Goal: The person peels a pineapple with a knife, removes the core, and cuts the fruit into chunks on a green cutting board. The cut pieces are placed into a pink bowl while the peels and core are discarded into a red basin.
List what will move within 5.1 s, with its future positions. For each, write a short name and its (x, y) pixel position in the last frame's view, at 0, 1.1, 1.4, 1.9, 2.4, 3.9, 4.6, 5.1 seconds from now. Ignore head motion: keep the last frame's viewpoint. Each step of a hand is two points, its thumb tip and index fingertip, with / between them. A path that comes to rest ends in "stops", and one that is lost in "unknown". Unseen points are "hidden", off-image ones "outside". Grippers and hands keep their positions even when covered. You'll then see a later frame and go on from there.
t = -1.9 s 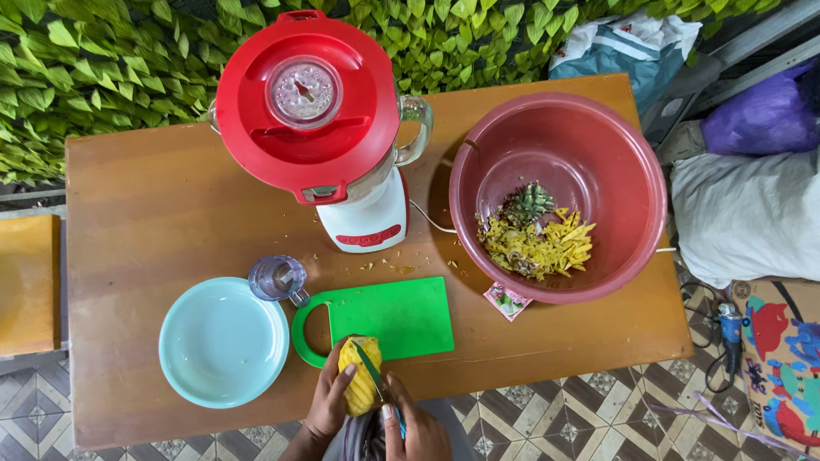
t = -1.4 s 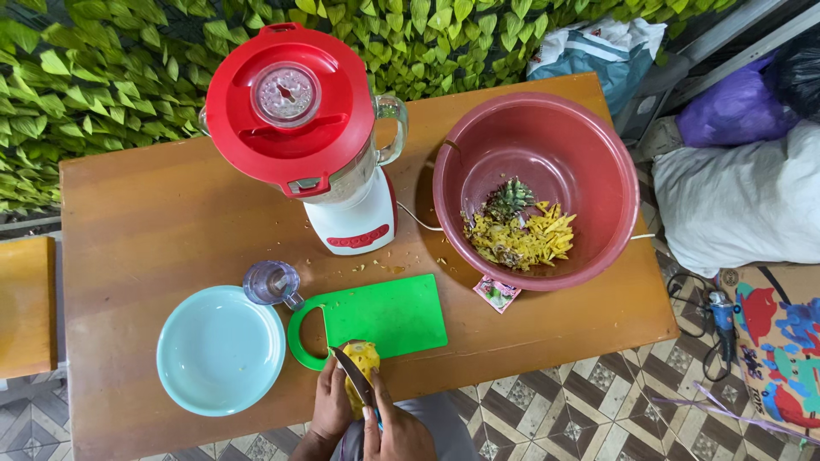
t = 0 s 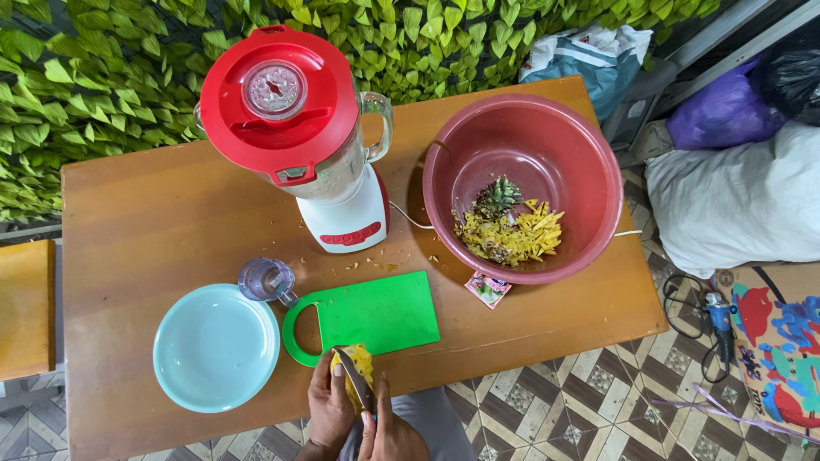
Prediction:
peeled pineapple: (354, 375) (350, 391) (353, 391) (349, 389) (358, 393) (479, 285) (361, 351) (346, 358)
blue-handled knife: (365, 397) (372, 391) (373, 387) (367, 382) (388, 377) (551, 241) (411, 314) (387, 322)
left hand: (337, 366)/(338, 351) (334, 374)/(343, 357) (341, 375)/(349, 358) (337, 371)/(343, 355) (333, 370)/(360, 360) (450, 262)/(474, 257) (335, 336)/(357, 324) (321, 341)/(339, 328)
right hand: (369, 413)/(387, 372) (381, 401)/(385, 397) (380, 398)/(385, 394) (375, 389)/(379, 384) (400, 377)/(393, 400) (539, 260)/(542, 270) (411, 336)/(419, 309) (399, 349)/(400, 311)

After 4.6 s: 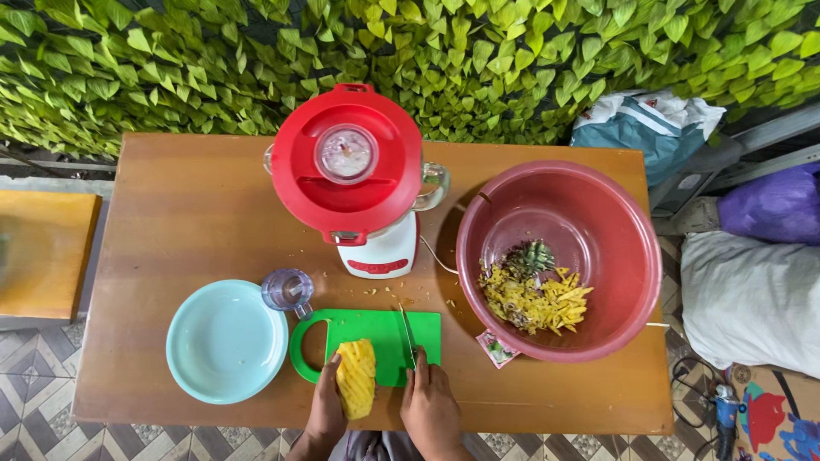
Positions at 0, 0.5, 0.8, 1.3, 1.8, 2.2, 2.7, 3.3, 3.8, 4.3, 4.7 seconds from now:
peeled pineapple: (356, 378) (340, 381) (315, 385) (226, 352) (222, 344) (226, 340) (225, 337) (225, 333) (224, 337) (217, 340) (211, 342)
blue-handled knife: (414, 357) (394, 357) (394, 357) (399, 367) stops
clear plastic cup: (287, 289) (287, 289) (287, 289) (287, 289) (288, 300) (254, 325) (247, 327) (245, 330) (269, 320) (261, 320) (255, 322)
left hand: (335, 357)/(359, 348) (321, 359)/(340, 347) (296, 364)/(319, 356) (201, 346)/(211, 334) (238, 336)/(206, 321) (244, 345)/(209, 317) (230, 333)/(229, 309) (245, 353)/(224, 322) (228, 348)/(225, 312) (241, 330)/(242, 304) (235, 332)/(236, 321)
right hand: (409, 375)/(423, 350) (395, 386)/(404, 348) (385, 375)/(405, 345) (315, 312)/(314, 314) (297, 324)/(303, 331) (252, 355)/(274, 351) (237, 363)/(264, 363) (233, 367)/(262, 365) (254, 352)/(281, 353) (244, 358)/(270, 357) (238, 363)/(265, 358)

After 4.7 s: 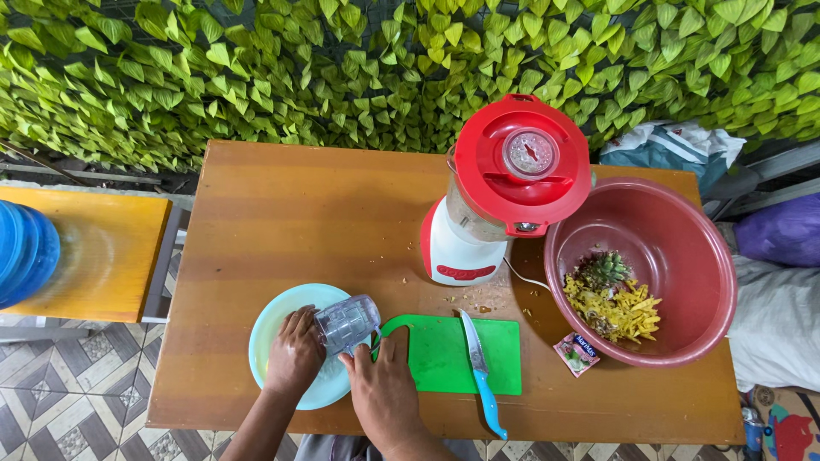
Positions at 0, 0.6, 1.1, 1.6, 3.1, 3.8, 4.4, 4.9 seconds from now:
blue-handled knife: (480, 373) (480, 373) (480, 373) (480, 373) (493, 379) (537, 372) (541, 381) (541, 381)
green cutting board: (451, 355) (451, 355) (451, 355) (451, 355) (449, 364) (457, 372) (456, 378) (436, 384)
clear plastic cup: (347, 323) (381, 316) (407, 306) (403, 294) (395, 298) stops
left hand: (316, 335)/(318, 323) (335, 336)/(332, 337) (348, 350)/(339, 349) (371, 357)/(355, 364) (380, 376)/(360, 359) (392, 385)/(373, 369) (385, 374)/(394, 384) (363, 376)/(373, 391)
right hand: (342, 362)/(367, 358) (401, 343)/(395, 355) (420, 330)/(415, 350) (418, 316)/(413, 328) (488, 389)/(503, 385) (530, 380)/(545, 380) (434, 346)/(435, 334) (415, 323)/(411, 336)

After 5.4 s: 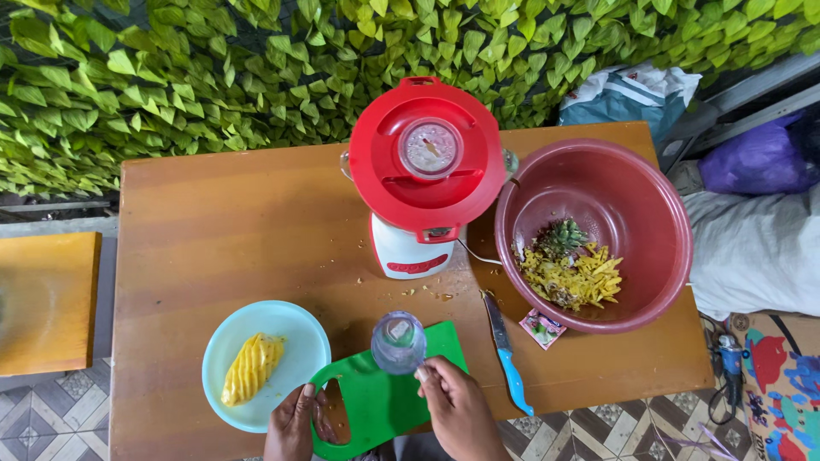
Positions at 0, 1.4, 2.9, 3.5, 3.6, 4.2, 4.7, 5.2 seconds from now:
green cutting board: (388, 388) (584, 279) (578, 263) (585, 248) (584, 247) (592, 246) (584, 250) (556, 265)
clear plastic cup: (398, 342) (596, 273) (617, 261) (638, 268) (629, 269) (611, 276) (608, 280) (618, 275)
left hand: (308, 387)/(324, 400) (497, 288)/(513, 304) (498, 282)/(515, 297) (525, 309)/(523, 301) (527, 312)/(522, 302) (535, 311)/(529, 300) (522, 306)/(521, 304) (463, 298)/(480, 310)
right hand: (422, 375)/(420, 378) (627, 310)/(631, 300) (642, 292)/(646, 284) (664, 298)/(660, 293) (655, 300)/(647, 298) (637, 308)/(628, 305) (633, 310)/(624, 308) (633, 306)/(618, 308)

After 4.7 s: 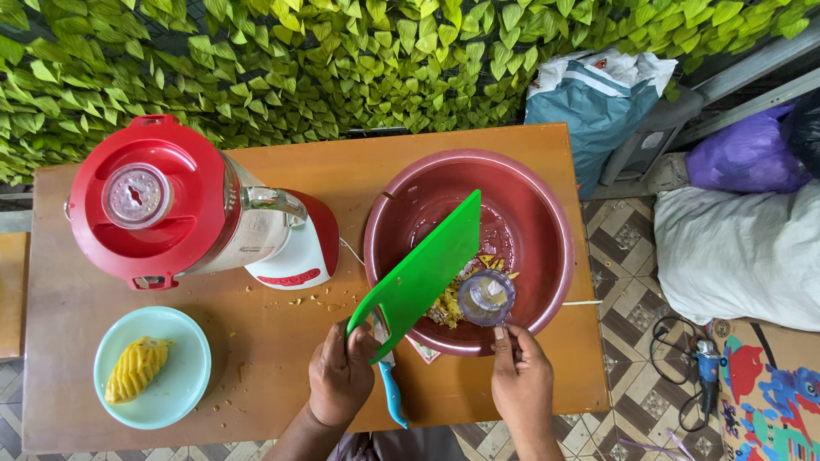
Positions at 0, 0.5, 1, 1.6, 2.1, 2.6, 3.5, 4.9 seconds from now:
green cutting board: (420, 274) (393, 288) (388, 299) (359, 320) (270, 360) (249, 371) (273, 378) (274, 376)
clear plastic cup: (487, 298) (502, 293) (503, 306) (471, 331) (384, 376) (353, 384) (371, 375) (364, 365)
left hand: (358, 329)/(363, 326) (300, 318)/(330, 328) (300, 325)/(330, 336) (264, 345)/(297, 355) (181, 389)/(213, 393) (173, 388)/(201, 397) (211, 379)/(221, 387) (222, 398)/(218, 364)
right hand: (498, 333)/(495, 330) (507, 327)/(497, 328) (511, 341)/(499, 344) (485, 369)/(475, 371) (405, 410)/(402, 412) (370, 415)/(368, 417) (377, 410)/(396, 399) (260, 401)/(278, 362)

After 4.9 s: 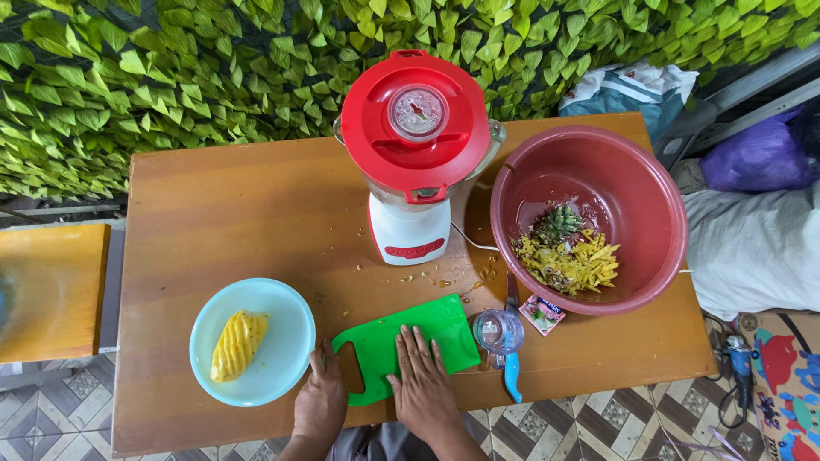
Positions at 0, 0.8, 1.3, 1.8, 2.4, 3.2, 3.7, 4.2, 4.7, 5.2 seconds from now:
peeled pineapple: (238, 346) (238, 346) (238, 346) (238, 346) (238, 346) (253, 344) (249, 346) (267, 358) (264, 364) (269, 360)
left hand: (332, 382)/(325, 348) (335, 375)/(324, 346) (331, 376)/(329, 350) (331, 368)/(316, 350) (306, 372)/(298, 364) (261, 356)/(217, 334) (228, 348)/(254, 351) (244, 360)/(264, 365) (233, 368)/(262, 371) (242, 364)/(271, 370)
right hand: (389, 375)/(403, 335) (382, 325)/(384, 319) (428, 363)/(432, 356) (529, 322)/(536, 316) (475, 321)/(473, 306) (290, 351)/(287, 345) (286, 346)/(279, 332) (276, 318)/(272, 317) (277, 327)/(266, 324) (293, 335)/(290, 328)

